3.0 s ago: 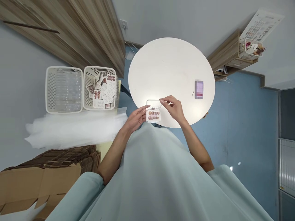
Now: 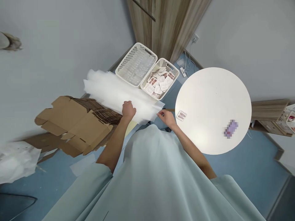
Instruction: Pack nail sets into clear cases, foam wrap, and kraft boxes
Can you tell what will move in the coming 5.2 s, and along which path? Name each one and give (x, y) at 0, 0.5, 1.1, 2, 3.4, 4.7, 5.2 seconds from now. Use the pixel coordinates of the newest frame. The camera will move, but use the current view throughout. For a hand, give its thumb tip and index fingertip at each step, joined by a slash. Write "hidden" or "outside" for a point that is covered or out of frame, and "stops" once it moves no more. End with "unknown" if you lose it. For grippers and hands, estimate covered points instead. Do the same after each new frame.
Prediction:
clear plastic nail case: (182, 115) (182, 115) (182, 115) (182, 115) (184, 116) (196, 129) (196, 128)
white foam wrap sheet: (145, 109) (143, 109) (147, 114) (213, 131) (199, 120) (204, 127) (202, 125)
left hand: (134, 108)/(131, 102) (132, 107)/(134, 107) (138, 118)/(140, 117) (206, 128)/(202, 121) (179, 120)/(186, 115) (190, 130)/(196, 128) unknown
right hand: (158, 114)/(158, 115) (151, 113)/(152, 114) (149, 101)/(150, 104) (225, 134)/(229, 128) (198, 132)/(202, 125) (205, 139)/(204, 139) (203, 139)/(202, 139)

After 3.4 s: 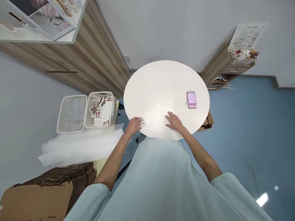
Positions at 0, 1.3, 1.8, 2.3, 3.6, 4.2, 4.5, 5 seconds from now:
clear plastic nail case: (142, 122) (160, 124) (160, 124) (160, 124) (159, 128) (162, 128) (162, 128) hidden
white foam wrap sheet: (159, 114) (167, 117) (165, 116) (163, 113) (159, 116) stops
left hand: (140, 128)/(142, 119) (157, 128)/(161, 123) unknown
right hand: (167, 124)/(166, 116) (175, 126)/(175, 127) (175, 126)/(175, 127) (164, 124)/(164, 125) (161, 125)/(163, 127) (165, 124)/(167, 127) (167, 124)/(167, 126) (167, 127)/(163, 122)

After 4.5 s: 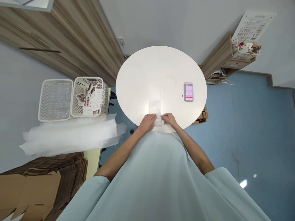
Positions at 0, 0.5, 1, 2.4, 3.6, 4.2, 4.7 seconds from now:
white foam wrap sheet: (155, 107) (156, 108) (155, 104) (156, 109) (157, 116) (157, 111) (156, 108)
left hand: (152, 124)/(158, 117) (154, 121)/(157, 115) (152, 111)/(149, 106) (154, 117)/(154, 114) (157, 124)/(158, 116) (155, 113)/(154, 114) (153, 111)/(148, 109)
right hand: (162, 117)/(162, 118) (162, 119)/(158, 115) (160, 110)/(160, 110) (159, 117)/(159, 114) (160, 123)/(158, 116) (161, 111)/(161, 112) (161, 110)/(159, 106)

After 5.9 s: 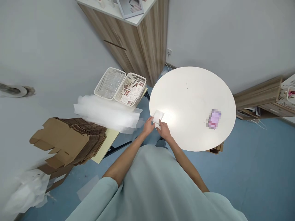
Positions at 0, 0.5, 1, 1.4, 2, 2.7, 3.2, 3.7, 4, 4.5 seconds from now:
kraft cardboard mailer box: (62, 140) (62, 140) (62, 140) (62, 139) (28, 148) (115, 137) (180, 124) (183, 123) stops
left hand: (154, 123)/(155, 117) (121, 135)/(124, 129) (77, 152)/(81, 148) (75, 148)/(82, 146) (20, 169)/(24, 157) (111, 149)/(120, 148) (176, 136)/(185, 136) (172, 132)/(176, 126) (170, 129)/(171, 128) (169, 125)/(172, 126)
right hand: (157, 127)/(159, 120) (136, 133)/(140, 126) (88, 148)/(89, 142) (84, 151)/(84, 146) (65, 147)/(68, 147) (138, 139)/(139, 138) (198, 139)/(195, 140) (200, 134)/(203, 131) (190, 122)/(196, 116) (180, 132)/(192, 119)

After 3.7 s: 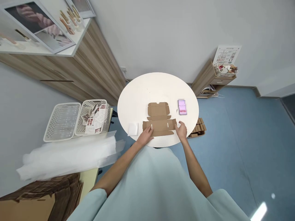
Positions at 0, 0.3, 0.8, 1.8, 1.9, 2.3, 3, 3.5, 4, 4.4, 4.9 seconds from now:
left hand: (153, 137)/(155, 129) (150, 135)/(152, 133) (148, 132)/(151, 131) (146, 127)/(144, 122) (145, 128)/(142, 126) (154, 128)/(151, 127) (150, 129)/(151, 129) (151, 129)/(152, 129) (151, 129)/(152, 129) (151, 129)/(152, 129) (142, 127)/(141, 127)
right hand: (176, 125)/(178, 121) (165, 119)/(167, 112) (160, 132)/(165, 116) (162, 131)/(165, 118) (162, 131)/(165, 118) (162, 133)/(165, 118) (169, 126)/(172, 119) (173, 127)/(172, 128) (169, 126)/(169, 128) stops

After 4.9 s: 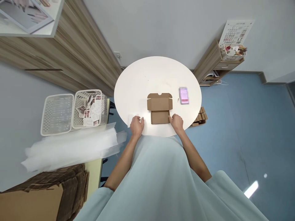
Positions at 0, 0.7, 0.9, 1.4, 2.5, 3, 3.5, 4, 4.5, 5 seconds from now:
white foam wrap sheet: (131, 120) (135, 119) (142, 119) (160, 118) (160, 117) (160, 117) (160, 115) (160, 115) (160, 115) hidden
left hand: (142, 118)/(140, 118) (136, 122)/(130, 120) (139, 122)/(137, 119) (157, 118)/(157, 114) (158, 122)/(160, 118) (158, 121)/(160, 117) (148, 107)/(144, 101) (150, 103)/(146, 95) (152, 112)/(150, 102) (151, 120)/(150, 111)
right hand: (170, 116)/(172, 119) (170, 118)/(171, 122) (169, 117)/(169, 119) (163, 118)/(163, 113) (165, 119)/(164, 119) (163, 119)/(163, 118) (170, 105)/(173, 99) (167, 100)/(171, 93) (169, 112)/(167, 104) (169, 120)/(169, 112)

